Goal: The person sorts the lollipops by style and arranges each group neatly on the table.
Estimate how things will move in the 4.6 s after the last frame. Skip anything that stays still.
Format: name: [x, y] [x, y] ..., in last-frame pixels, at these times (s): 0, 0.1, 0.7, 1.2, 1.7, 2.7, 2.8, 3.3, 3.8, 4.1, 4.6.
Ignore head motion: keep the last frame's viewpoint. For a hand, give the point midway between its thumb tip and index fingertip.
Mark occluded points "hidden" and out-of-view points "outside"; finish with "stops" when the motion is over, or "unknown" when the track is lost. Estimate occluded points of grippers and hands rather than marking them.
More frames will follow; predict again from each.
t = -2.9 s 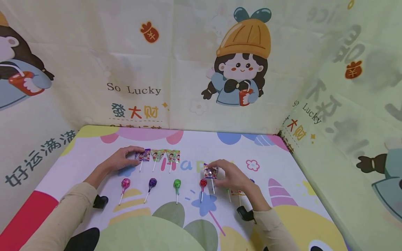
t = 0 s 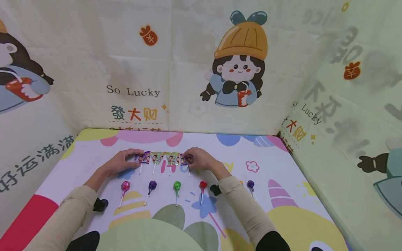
right hand: [184, 163] [184, 163] [185, 163] [190, 165] [198, 167] [213, 173] [215, 174] [225, 179] [231, 184] [235, 188] [238, 192]

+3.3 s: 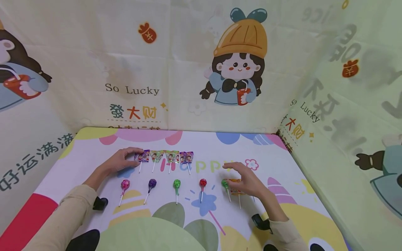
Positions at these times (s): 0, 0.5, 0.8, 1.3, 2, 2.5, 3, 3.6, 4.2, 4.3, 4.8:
orange flat-packet lollipop: [236, 186] [236, 186] [236, 186] [236, 186] [236, 185] [236, 184] [235, 180] [233, 172] [225, 165] [223, 164] [216, 160]
right hand: [225, 177] [232, 182] [235, 186] [238, 190] [237, 189] [237, 188] [237, 184] [235, 175] [225, 169] [224, 168] [215, 164]

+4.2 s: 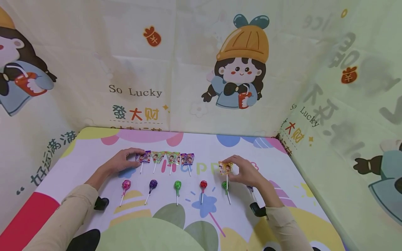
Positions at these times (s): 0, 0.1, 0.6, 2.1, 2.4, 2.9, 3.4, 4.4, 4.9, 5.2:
orange flat-packet lollipop: [225, 167] [224, 167] [216, 162] [202, 160] stops
right hand: [226, 171] [224, 170] [216, 166] [200, 163] [201, 164] [203, 164] [201, 167] [189, 174] [178, 179] [169, 183]

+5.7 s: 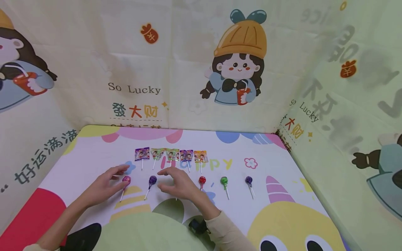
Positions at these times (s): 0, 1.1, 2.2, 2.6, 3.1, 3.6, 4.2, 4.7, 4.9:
pink round lollipop: [127, 180] [128, 181] [138, 174] stops
left hand: [126, 176] [128, 185] [139, 177] stops
right hand: [156, 182] [149, 186] [150, 187] [151, 188] [149, 184] [143, 176] [144, 175] [149, 173] [153, 174]

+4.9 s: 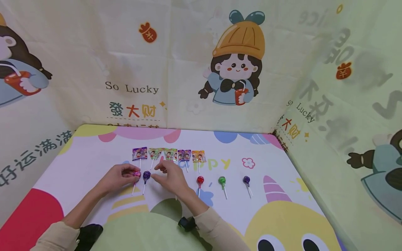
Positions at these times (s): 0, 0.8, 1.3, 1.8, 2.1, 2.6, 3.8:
green round lollipop: [176, 180] [176, 180] [175, 180] [174, 180] [172, 180] [167, 176] [157, 174]
right hand: [151, 174] [166, 179] [169, 183] [169, 184] [167, 183] [162, 179] [152, 176]

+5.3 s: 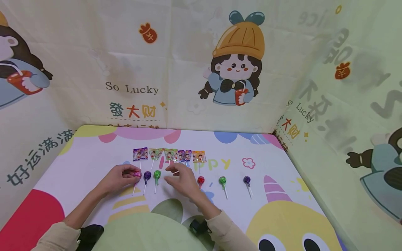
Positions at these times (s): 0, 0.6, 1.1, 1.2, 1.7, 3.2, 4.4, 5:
red round lollipop: [201, 180] hidden hidden hidden hidden [201, 180] [189, 176] [177, 174]
right hand: [163, 176] [172, 178] [183, 177] [185, 177] [194, 176] [196, 182] [184, 178] [172, 176]

